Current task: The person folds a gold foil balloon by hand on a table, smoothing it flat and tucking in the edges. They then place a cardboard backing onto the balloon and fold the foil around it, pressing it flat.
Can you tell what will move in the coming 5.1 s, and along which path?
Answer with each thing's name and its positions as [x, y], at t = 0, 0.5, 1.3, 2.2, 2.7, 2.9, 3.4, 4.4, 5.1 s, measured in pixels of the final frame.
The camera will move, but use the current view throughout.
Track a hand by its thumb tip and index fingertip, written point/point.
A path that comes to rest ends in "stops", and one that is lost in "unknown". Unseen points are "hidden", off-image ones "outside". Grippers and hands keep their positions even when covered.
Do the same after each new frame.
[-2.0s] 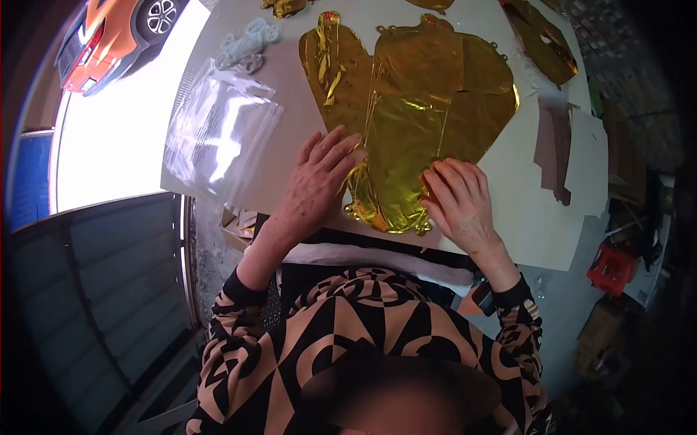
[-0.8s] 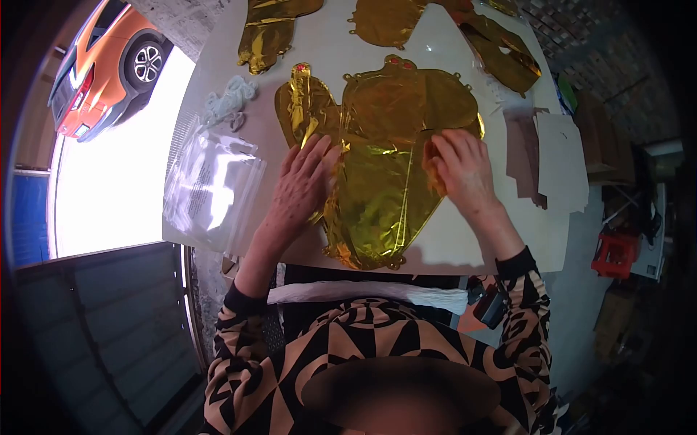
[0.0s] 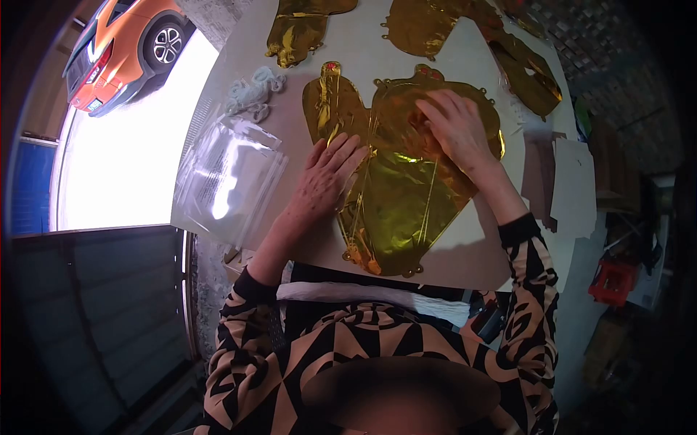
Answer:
gold foil letter E balloon: [302, 15] [302, 15] [302, 15] [290, 3] outside outside outside outside outside
left hand: [351, 177]/[365, 149] [351, 176]/[366, 154] [349, 179]/[367, 154] [275, 74]/[278, 49] [285, 41]/[281, 27] [288, 41]/[283, 31] [289, 44]/[283, 21] [326, 15]/[316, 1] [334, 21]/[319, 6]
right hand: [434, 124]/[423, 102] [398, 104]/[379, 96] [389, 91]/[375, 78] [316, 39]/[313, 37] [304, 26]/[316, 25] [305, 23]/[317, 24] [306, 20]/[317, 19] outside unknown

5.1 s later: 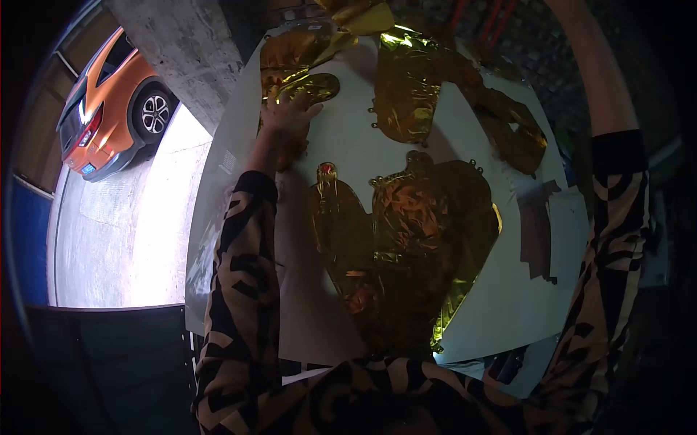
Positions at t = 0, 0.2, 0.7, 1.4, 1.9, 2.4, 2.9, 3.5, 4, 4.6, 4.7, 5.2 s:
gold foil letter E balloon: [354, 20] [402, 22] [495, 59] [535, 72] [603, 132] [436, 256] [426, 279] [416, 278] [411, 278] [411, 274] [412, 272] [416, 261]
left hand: [321, 111]/[303, 91] [314, 98]/[300, 84] [307, 133]/[305, 122] [315, 64]/[302, 41] [442, 97]/[443, 38] [381, 274]/[394, 270] [382, 291]/[393, 284] [372, 301]/[387, 289] [363, 311]/[379, 302] [364, 327]/[375, 319] [364, 329]/[375, 319] [418, 304]/[429, 273]

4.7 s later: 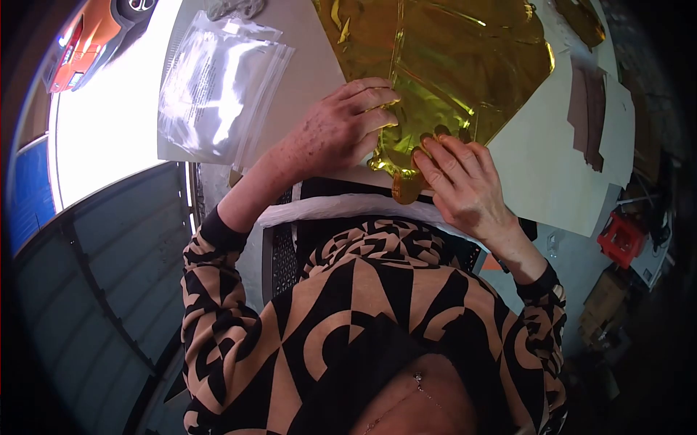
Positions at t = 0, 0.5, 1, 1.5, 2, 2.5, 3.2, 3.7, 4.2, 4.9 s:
gold foil letter E balloon: [444, 74] [445, 65] [447, 64] [451, 59] [461, 64] [452, 56] stops
left hand: [372, 131]/[390, 118] [451, 111]/[472, 70] [450, 115]/[456, 74] [455, 115]/[474, 67] [458, 55]/[481, 4] outside outside outside outside outside
right hand: [444, 187]/[422, 154] [437, 186]/[428, 157] [424, 47]/[425, 8] [513, 1]/outside outside outside outside outside outside [537, 35]/[533, 24]

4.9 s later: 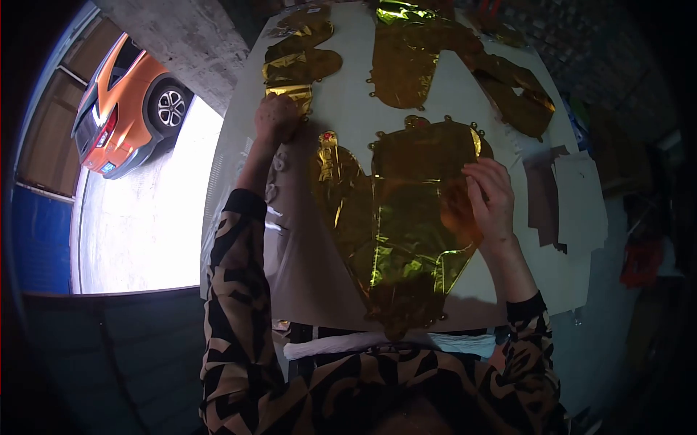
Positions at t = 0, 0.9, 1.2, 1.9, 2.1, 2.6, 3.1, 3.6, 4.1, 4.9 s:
gold foil letter E balloon: [419, 212] [426, 218] [422, 217] [420, 218] [422, 221] [418, 221] [418, 221] [421, 223] [416, 236] [418, 231]
left hand: [298, 110]/[291, 106] [416, 243]/[429, 207] [426, 241]/[431, 203] [425, 248]/[429, 211] [403, 204]/[405, 171] [359, 155]/[380, 128] [366, 155]/[376, 134] [369, 154]/[375, 140] [400, 168]/[405, 152] [413, 197]/[419, 170]
right hand: [472, 179]/[468, 171] [486, 160]/[496, 153] [473, 148]/[496, 143] [473, 150]/[487, 143] [473, 173]/[481, 159] [446, 292]/[449, 271] [444, 296]/[447, 277] [444, 301]/[446, 282] [440, 300]/[441, 280] [434, 305]/[435, 281]

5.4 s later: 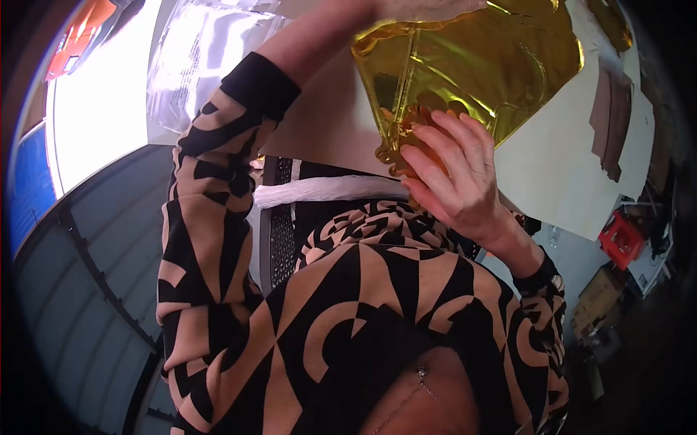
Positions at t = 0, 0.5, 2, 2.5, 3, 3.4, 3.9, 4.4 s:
gold foil letter E balloon: [463, 60] [460, 59] [481, 50] [475, 52] [480, 53] [479, 53] [494, 49] [478, 54]
left hand: [475, 3]/outside [475, 5]/outside [498, 21]/outside stops
right hand: [415, 180]/[410, 151] [407, 169]/[402, 143] [500, 75]/[520, 58] [541, 2]/[563, 12] outside/[566, 3] outside unknown

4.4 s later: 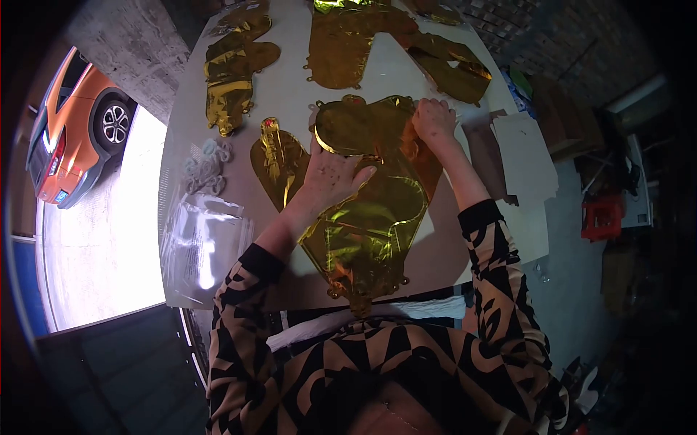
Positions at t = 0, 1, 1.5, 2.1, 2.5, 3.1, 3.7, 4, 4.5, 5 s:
gold foil letter E balloon: [372, 196] [368, 197] [367, 197] [365, 198] [361, 199] stops
left hand: [372, 170]/[370, 136] [372, 171]/[369, 137] [370, 170]/[359, 149] [369, 172]/[360, 140] [343, 164]/[330, 129] [354, 139]/[359, 115] [358, 176]/[358, 147] unknown
right hand: [417, 115]/[424, 109] [385, 132]/[377, 126] [383, 136]/[375, 121] [378, 158]/[369, 146] [374, 161]/[372, 153] [375, 160]/[371, 152] [375, 152]/[371, 146] [365, 115]/[376, 114] [358, 112]/[371, 110] [363, 118]/[368, 114]

